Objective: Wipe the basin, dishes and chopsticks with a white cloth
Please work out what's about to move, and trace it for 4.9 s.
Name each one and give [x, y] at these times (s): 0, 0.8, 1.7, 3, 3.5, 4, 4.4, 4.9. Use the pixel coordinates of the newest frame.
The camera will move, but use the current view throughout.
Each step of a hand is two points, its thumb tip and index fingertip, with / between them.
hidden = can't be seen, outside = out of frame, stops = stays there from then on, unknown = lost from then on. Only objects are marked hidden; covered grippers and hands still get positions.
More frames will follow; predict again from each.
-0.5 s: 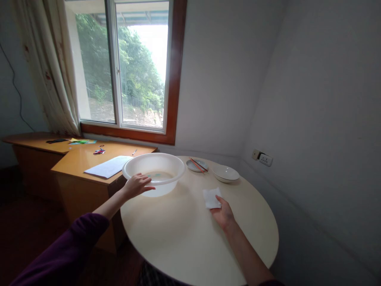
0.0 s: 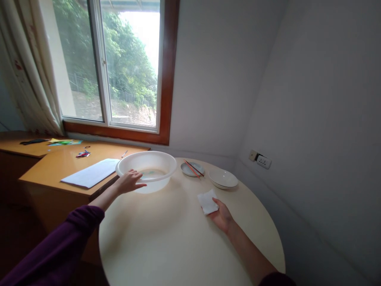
white cloth: [208, 202] [203, 197] [178, 190] stops
pair of red and brown chopsticks: [193, 168] [193, 168] [193, 168] [198, 171] [213, 192] stops
left hand: [146, 183]/[139, 183] [157, 179]/[156, 173] [178, 189]/[179, 187] stops
right hand: [211, 199]/[209, 195] [205, 192]/[202, 192] [185, 172]/[183, 174] [203, 178]/[199, 175] [219, 196]/[212, 190] [219, 194]/[214, 189] [217, 193]/[213, 190] [216, 192]/[214, 190]

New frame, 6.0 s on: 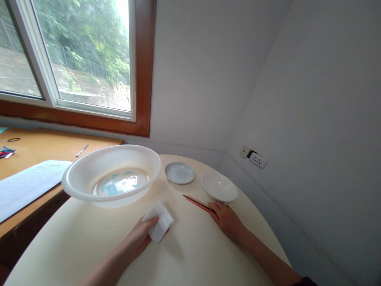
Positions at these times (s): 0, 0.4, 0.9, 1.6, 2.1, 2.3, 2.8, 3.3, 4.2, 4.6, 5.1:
white cloth: [160, 222] [160, 221] [157, 221] [158, 222] [157, 223] [157, 223] [156, 259] [142, 217] [141, 211] [145, 215] [161, 233]
blue-patterned dish: [180, 172] [180, 172] [180, 172] [179, 173] [179, 172] [181, 171] [191, 168] [176, 241] [167, 251] [165, 254] [165, 254]
left hand: [161, 216]/[161, 213] [160, 216]/[161, 212] [160, 214]/[159, 213] [159, 214]/[161, 213] [159, 214]/[160, 213] [159, 214]/[160, 214] [161, 249]/[159, 243] [145, 210]/[145, 207] [139, 203]/[140, 200] [142, 206]/[145, 203] [158, 229]/[164, 223]
right hand: [211, 212]/[207, 205] [211, 212]/[207, 207] [185, 190]/[184, 182] [183, 186]/[184, 183] [184, 181]/[185, 180] [186, 179]/[188, 179] [203, 183]/[204, 182] [200, 257]/[198, 257] [191, 268]/[184, 256] [211, 238]/[205, 228] [159, 233]/[156, 230]

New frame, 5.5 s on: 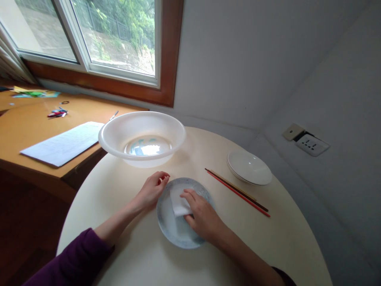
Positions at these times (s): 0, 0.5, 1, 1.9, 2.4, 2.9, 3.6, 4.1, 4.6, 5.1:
white cloth: [180, 202] [175, 196] [168, 221] [170, 216] [194, 203] [186, 232] [192, 199] [184, 237] [173, 193] [195, 198]
left hand: [170, 177]/[172, 179] [171, 182]/[173, 190] [171, 183]/[175, 189] [171, 182]/[171, 193] [170, 183]/[171, 192] [170, 182]/[172, 191] [168, 182]/[169, 192] [169, 182]/[172, 190] [170, 183]/[170, 193] [169, 183]/[173, 190]
right hand: [189, 210]/[180, 197] [168, 211]/[174, 188] [163, 250]/[160, 217] [164, 241]/[160, 213] [182, 221]/[189, 196] [178, 267]/[179, 229] [182, 218]/[186, 197] [174, 263]/[177, 238] [163, 212]/[160, 202] [187, 208]/[190, 195]

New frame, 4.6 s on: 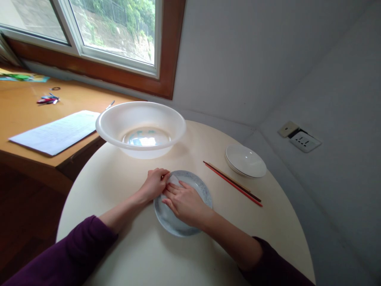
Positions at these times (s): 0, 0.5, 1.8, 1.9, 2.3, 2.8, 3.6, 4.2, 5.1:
white cloth: [173, 184] [194, 189] [176, 233] [176, 232] [191, 221] [184, 217] [182, 201] [198, 200] [185, 202]
blue-patterned dish: [183, 203] [182, 204] [182, 201] [182, 202] [183, 202] [188, 196] [188, 183] [188, 184] [183, 186]
left hand: [169, 174]/[170, 184] [169, 174]/[172, 181] [169, 173]/[173, 180] [169, 174]/[173, 180] [172, 174]/[173, 180] [172, 172]/[165, 181] [167, 176]/[162, 186] [167, 177]/[162, 186] [170, 173]/[160, 182]
right hand: [163, 201]/[160, 192] [186, 198]/[189, 186] [169, 242]/[172, 233] [171, 236]/[170, 230] [190, 228]/[184, 227] [183, 219]/[181, 216] [182, 203]/[179, 202] [201, 207]/[192, 204] [186, 207]/[181, 208]

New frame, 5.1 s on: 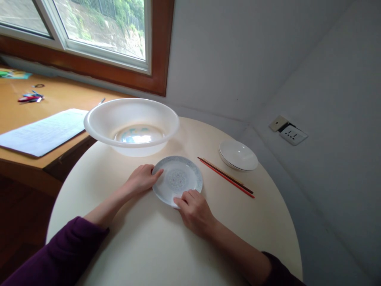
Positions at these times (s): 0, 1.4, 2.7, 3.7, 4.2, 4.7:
white cloth: [180, 197] [192, 187] [169, 188] [200, 190] [182, 199] [191, 198]
blue-patterned dish: [177, 182] [180, 175] [181, 173] [182, 181] [178, 183] [178, 182]
left hand: [164, 169]/[154, 180] [159, 172]/[155, 181] [160, 172]/[154, 183] [162, 173]/[155, 182] [163, 169]/[160, 160] [161, 175]/[165, 159]
right hand: [180, 202]/[176, 203] [195, 193]/[188, 193] [169, 191]/[169, 192] [200, 199]/[195, 199] [181, 204]/[182, 208] [195, 200]/[188, 201]

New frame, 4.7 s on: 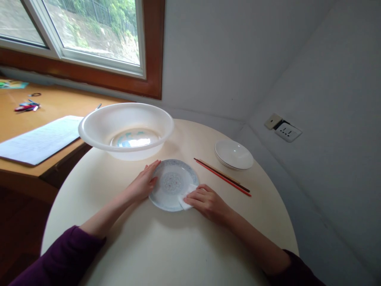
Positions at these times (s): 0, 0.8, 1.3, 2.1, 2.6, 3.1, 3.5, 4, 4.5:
white cloth: [187, 199] [214, 180] [224, 172] [261, 118] [241, 115] [227, 116] [231, 115] [238, 116] [219, 109]
blue-patterned dish: [174, 184] [173, 184] [180, 175] [199, 136] [196, 146] [185, 145] [192, 144] [202, 144] [183, 130]
left hand: [157, 177]/[161, 162] [173, 213]/[184, 195] [175, 191]/[185, 182] [173, 110]/[181, 104] [164, 113]/[175, 110] [151, 108]/[175, 103] [159, 101]/[189, 107] [170, 95]/[219, 98] [147, 95]/[184, 88]
right hand: [191, 201]/[184, 202] [224, 175]/[215, 173] [236, 166]/[227, 162] [287, 111]/[273, 99] [249, 113]/[231, 125] [234, 116]/[220, 126] [240, 117]/[226, 122] [244, 115]/[233, 122] [224, 110]/[214, 109]

